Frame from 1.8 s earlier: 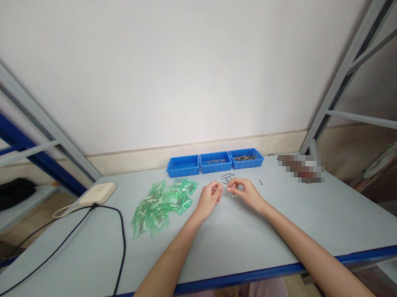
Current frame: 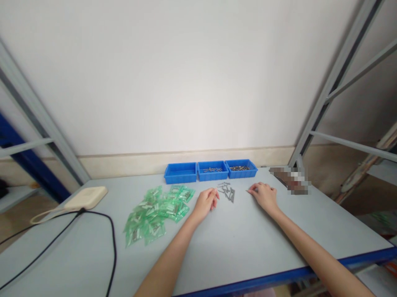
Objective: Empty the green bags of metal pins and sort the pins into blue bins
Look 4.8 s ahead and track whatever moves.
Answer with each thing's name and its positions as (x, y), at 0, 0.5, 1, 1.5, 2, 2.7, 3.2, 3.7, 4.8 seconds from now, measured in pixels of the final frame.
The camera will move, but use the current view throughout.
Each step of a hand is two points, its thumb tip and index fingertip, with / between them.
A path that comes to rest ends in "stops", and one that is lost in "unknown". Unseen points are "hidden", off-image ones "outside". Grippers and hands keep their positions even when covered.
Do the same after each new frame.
small metal pin: (247, 191) (222, 189) (225, 192) (226, 189) (225, 192) (224, 191) (215, 160) hidden hidden
left hand: (218, 188)/(218, 199) (221, 190)/(218, 201) (221, 189)/(217, 199) (221, 189)/(219, 199) (222, 190)/(218, 201) (221, 191)/(219, 199) (209, 183)/(210, 192) (214, 187)/(214, 197) (220, 190)/(217, 203)
right hand: (249, 189)/(250, 191) (221, 191)/(222, 194) (221, 194)/(221, 192) (224, 190)/(225, 199) (223, 191)/(225, 200) (223, 193)/(223, 196) (215, 160)/(216, 163) (231, 185)/(231, 183) (223, 190)/(224, 196)

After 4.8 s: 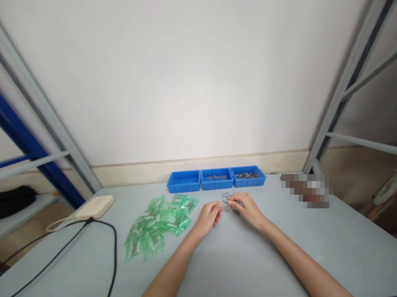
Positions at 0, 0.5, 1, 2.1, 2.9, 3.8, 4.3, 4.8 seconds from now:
small metal pin: (225, 202) (224, 202) (224, 204) (232, 168) hidden hidden hidden hidden
small metal pin: hidden hidden hidden hidden (234, 200) (224, 201) stops
left hand: (223, 201)/(221, 215) (223, 201)/(221, 212) (224, 202)/(221, 210) (208, 191)/(215, 194) (218, 196)/(222, 207) (222, 200)/(221, 211) (219, 196)/(217, 207) (220, 198)/(217, 209)
right hand: (227, 201)/(229, 207) (226, 202)/(229, 209) (226, 204)/(229, 211) (231, 168)/(230, 178) (236, 197)/(235, 198) (225, 199)/(225, 201) (222, 200)/(221, 198) (222, 200)/(223, 204)

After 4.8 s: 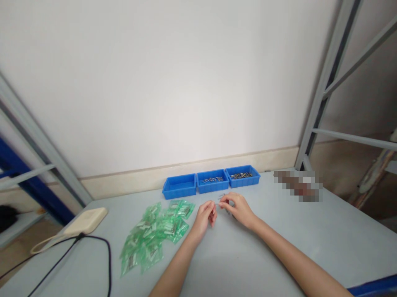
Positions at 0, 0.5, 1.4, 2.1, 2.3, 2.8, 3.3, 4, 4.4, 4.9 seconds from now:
small metal pin: hidden hidden hidden hidden hidden (228, 201) (219, 204) (217, 204) stops
left hand: (216, 201)/(214, 212) (219, 204)/(217, 216) (216, 202)/(215, 212) (208, 195)/(212, 208) (208, 196)/(212, 208) (212, 199)/(214, 211) (216, 202)/(215, 216) stops
right hand: (218, 203)/(219, 207) (220, 200)/(222, 209) (220, 205)/(220, 206) (228, 196)/(226, 193) (229, 200)/(226, 196) (229, 200)/(229, 201) (221, 205)/(222, 206) (219, 202)/(223, 213) (219, 202)/(221, 207) (219, 204)/(221, 210)

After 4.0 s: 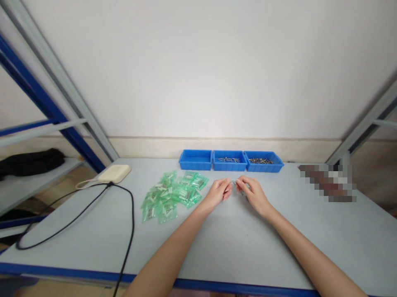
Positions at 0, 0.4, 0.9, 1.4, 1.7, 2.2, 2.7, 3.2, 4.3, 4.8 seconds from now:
small metal pin: (234, 182) (234, 183) (232, 181) (232, 182) (233, 183) (242, 149) hidden hidden hidden hidden
right hand: (236, 180)/(238, 192) (236, 181)/(237, 186) (235, 182)/(236, 189) (234, 182)/(236, 189) (234, 184)/(239, 195) (239, 149)/(241, 158) (242, 182)/(242, 181) (238, 186)/(238, 187) (238, 184)/(237, 191) (238, 184)/(237, 191)

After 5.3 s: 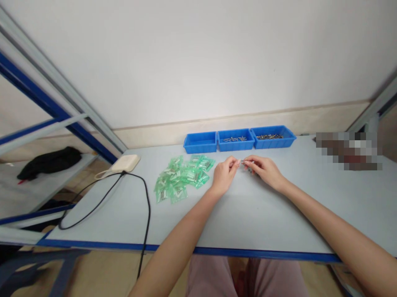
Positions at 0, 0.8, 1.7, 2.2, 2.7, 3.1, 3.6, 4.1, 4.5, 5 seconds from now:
small metal pin: hidden hidden hidden (247, 158) (241, 161) (239, 162) (239, 160) (239, 160) (238, 130) hidden
left hand: (239, 161)/(239, 167) (241, 159)/(239, 169) (233, 153)/(236, 166) (234, 155)/(236, 163) (238, 157)/(235, 169) (238, 156)/(235, 169) (238, 156)/(236, 168) (240, 157)/(235, 168) (228, 151)/(229, 164) (233, 156)/(234, 168)
right hand: (245, 162)/(242, 164) (246, 163)/(248, 171) (247, 160)/(247, 159) (248, 158)/(247, 159) (243, 163)/(242, 164) (242, 159)/(241, 165) (241, 158)/(241, 166) (241, 159)/(241, 166) (240, 128)/(242, 139) (258, 166)/(260, 165)

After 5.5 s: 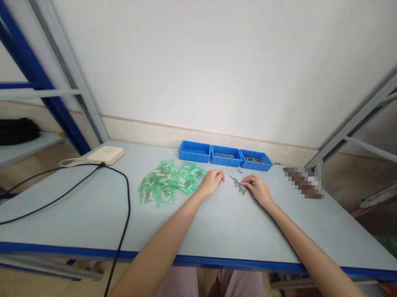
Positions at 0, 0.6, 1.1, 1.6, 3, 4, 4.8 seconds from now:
small metal pin: (241, 184) (243, 183) (242, 182) (243, 183) (240, 184) (233, 153) hidden
left hand: (224, 171)/(223, 182) (225, 171)/(223, 181) (243, 181)/(238, 190) (243, 182)/(237, 190) (241, 182)/(235, 191) (230, 170)/(228, 182) (233, 175)/(229, 187)
right hand: (242, 182)/(243, 185) (244, 182)/(244, 185) (244, 183)/(243, 187) (245, 182)/(243, 185) (242, 183)/(244, 196) (235, 156)/(237, 161) (241, 172)/(240, 169)

